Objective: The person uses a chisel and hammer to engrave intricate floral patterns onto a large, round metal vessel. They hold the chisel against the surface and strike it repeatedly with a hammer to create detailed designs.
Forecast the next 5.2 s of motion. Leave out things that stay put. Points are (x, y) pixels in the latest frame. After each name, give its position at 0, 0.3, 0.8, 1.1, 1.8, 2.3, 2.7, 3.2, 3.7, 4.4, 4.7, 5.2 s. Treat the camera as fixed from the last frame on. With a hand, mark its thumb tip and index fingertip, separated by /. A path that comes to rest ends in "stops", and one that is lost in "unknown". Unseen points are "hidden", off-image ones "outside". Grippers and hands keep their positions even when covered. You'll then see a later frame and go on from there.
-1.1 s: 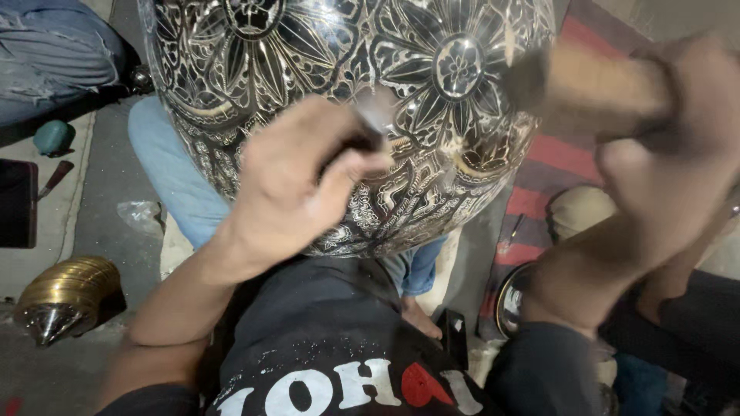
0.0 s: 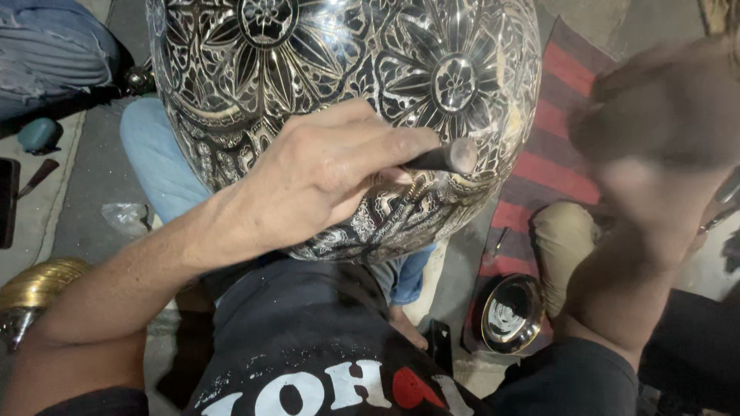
dark metal chisel: (442, 158) (445, 164) (452, 176) (454, 181) (454, 188) (451, 192) (453, 196) (455, 187) (443, 185) (448, 190) (450, 195) (460, 206)
wooden mallet: (665, 110) (682, 118) (683, 136) (652, 148) (607, 169) (580, 191) (601, 189) (570, 183) (653, 178) (584, 178) (684, 208) (673, 211)
left hand: (400, 172)/(436, 142) (390, 179)/(438, 147) (375, 183)/(445, 149) (370, 176)/(442, 158) (364, 185)/(442, 169) (357, 189)/(444, 173) (357, 190)/(445, 170) (374, 192)/(444, 176) (364, 188)/(434, 158) (370, 188)/(443, 167) (363, 189)/(441, 169) (365, 201)/(422, 182)
right hand: (579, 125)/(622, 99) (575, 110)/(629, 100) (564, 118)/(622, 97) (590, 118)/(643, 105) (594, 144)/(641, 130) (591, 152)/(636, 134) (612, 153)/(652, 118) (560, 178)/(595, 154) (599, 161)/(679, 124) (599, 160)/(656, 135) (605, 167)/(652, 150) (611, 177)/(636, 157)

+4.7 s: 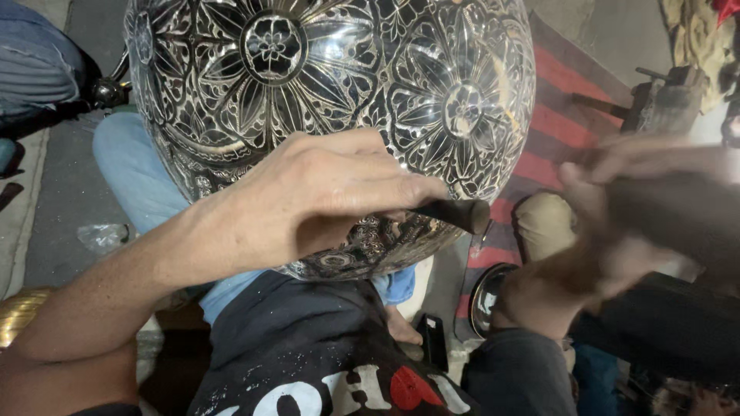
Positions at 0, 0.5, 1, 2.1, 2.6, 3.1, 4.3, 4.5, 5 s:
dark metal chisel: (452, 213) (461, 221) (461, 227) (455, 239) (451, 233) (443, 217) (438, 226) stops
wooden mallet: (671, 214) (660, 216) (670, 211) (628, 238) (548, 212) (655, 209) (707, 227) (698, 225) (682, 228)
left hand: (362, 207)/(444, 189) (363, 218)/(424, 200) (356, 224)/(410, 207) (361, 220)/(411, 213) (365, 218)/(421, 195) (374, 205)/(424, 188) (351, 216)/(419, 199) (344, 214)/(395, 209) (366, 205)/(453, 173)
right hand: (596, 174)/(639, 158) (601, 183)/(624, 165) (598, 191)/(625, 171) (591, 201)/(622, 184) (552, 200)/(569, 194) (591, 199)/(620, 175) (610, 181)/(678, 166) (604, 182)/(675, 165) (619, 180)/(657, 165)

